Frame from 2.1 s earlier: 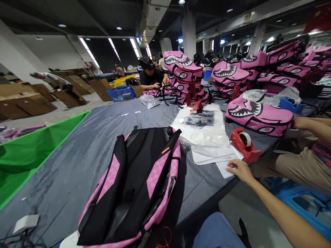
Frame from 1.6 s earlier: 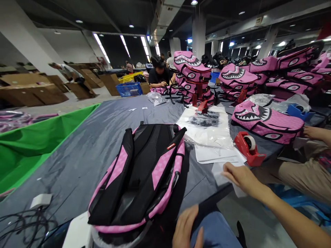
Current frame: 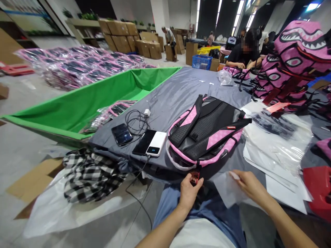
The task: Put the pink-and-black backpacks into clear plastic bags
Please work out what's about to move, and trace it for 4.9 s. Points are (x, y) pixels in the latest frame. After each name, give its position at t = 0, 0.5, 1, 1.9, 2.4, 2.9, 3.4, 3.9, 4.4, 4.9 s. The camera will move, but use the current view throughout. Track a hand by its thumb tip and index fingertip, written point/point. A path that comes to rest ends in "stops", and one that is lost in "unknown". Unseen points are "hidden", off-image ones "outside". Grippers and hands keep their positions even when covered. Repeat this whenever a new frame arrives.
translucent white wrapping sheet: (229, 188) (207, 184) (202, 181) (224, 182) (224, 174) (225, 171) (222, 167) (223, 167) (223, 163) (222, 169)
red hang tag: (195, 179) (203, 177) hidden hidden hidden hidden hidden hidden hidden hidden
left hand: (204, 177)/(200, 177) (207, 191)/(211, 186) (198, 173)/(197, 171) (197, 171)/(197, 173) (195, 170)/(197, 174) unknown
right hand: (229, 179)/(230, 187) (202, 166)/(206, 175) (202, 170)/(205, 175) (200, 170)/(197, 171) (204, 173)/(198, 169) (197, 168)/(195, 174) (201, 178)/(196, 174) (200, 168)/(199, 170) (200, 169)/(199, 173) (202, 167)/(201, 172)

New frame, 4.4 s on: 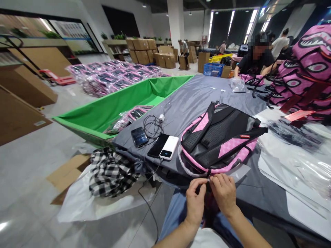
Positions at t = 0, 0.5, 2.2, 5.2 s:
translucent white wrapping sheet: (237, 174) (235, 180) (219, 194) (217, 192)
left hand: (207, 182)/(209, 182) (213, 179)/(215, 176) (211, 181)/(209, 181) (210, 180)/(207, 178)
right hand: (212, 177)/(210, 182) (214, 175)/(213, 181) outside outside

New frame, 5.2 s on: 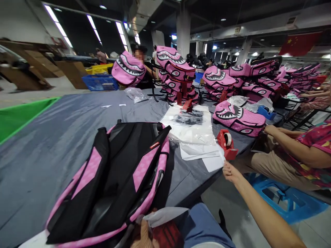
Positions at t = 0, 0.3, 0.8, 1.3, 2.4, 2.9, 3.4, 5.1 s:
pink-and-black backpack: (120, 179) (120, 179) (120, 179) (120, 179) (120, 179) (120, 179) (120, 179) (142, 189)
translucent white wrapping sheet: (163, 216) (169, 210) (169, 217) (163, 216) (168, 216) (161, 216) (174, 224) hidden
red hang tag: (167, 235) (171, 239) (161, 240) (160, 241) hidden hidden (163, 242) hidden
strip of clear tape: (223, 156) (200, 231) (141, 218) (143, 216) hidden hidden hidden hidden
left hand: (147, 216)/(146, 215) (146, 215)/(148, 212) (144, 218)/(149, 209) (142, 222)/(145, 210) (149, 205)/(160, 202) (141, 202)/(147, 198) (152, 232)/(154, 222) (69, 180)/(66, 179)
right hand: (223, 155)/(228, 165) (191, 240)/(197, 229) (146, 214)/(150, 216) (147, 207)/(155, 207) (158, 212)/(154, 211) (148, 211)/(152, 211) (149, 220)/(158, 219) (157, 216)/(164, 213)

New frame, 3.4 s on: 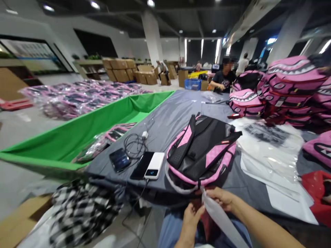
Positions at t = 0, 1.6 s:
pink-and-black backpack: (203, 149) (208, 170)
left hand: (204, 206)/(203, 202) (182, 139)/(178, 137)

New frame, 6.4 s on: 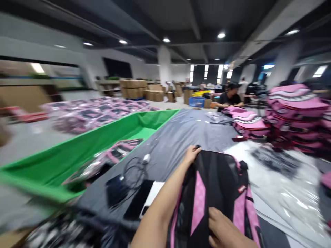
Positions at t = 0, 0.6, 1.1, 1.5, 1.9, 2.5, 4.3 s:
pink-and-black backpack: (217, 201) (212, 190) (214, 193) (219, 180) (229, 181) (219, 190) (211, 204)
left hand: (203, 149)/(200, 152) (234, 171)/(236, 166) (239, 175)/(242, 161) (235, 173)/(235, 162) (241, 171)/(243, 160) (216, 183)/(225, 178) (198, 187)/(198, 183)
right hand: (207, 235)/(202, 233) (245, 158)/(245, 163) (254, 170)/(258, 171) (258, 191)/(263, 183) (259, 179)/(264, 176) (256, 154)/(255, 155) (219, 159)/(223, 152)

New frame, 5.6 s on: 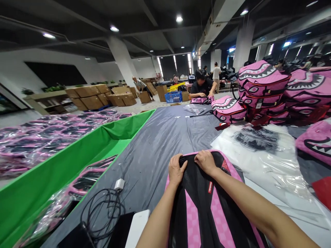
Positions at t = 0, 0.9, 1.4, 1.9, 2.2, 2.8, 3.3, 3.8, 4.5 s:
pink-and-black backpack: (204, 207) (207, 207) (207, 208) (206, 212) (205, 205) (211, 218) (210, 232) (205, 206) (206, 203)
left hand: (185, 161)/(183, 155) (187, 159)/(184, 156) (187, 159)/(184, 155) (184, 155)/(182, 155) (184, 156)/(186, 153) (189, 171)/(189, 169) (193, 177)/(195, 174) (192, 165)/(191, 158) (206, 173)/(199, 161)
right hand: (195, 160)/(195, 161) (219, 162)/(218, 162) (265, 178)/(267, 184) (273, 215)/(269, 216) (211, 159)/(210, 155) (208, 167)/(211, 162) (209, 174)/(212, 170) (204, 164)/(208, 159) (215, 157)/(212, 150)

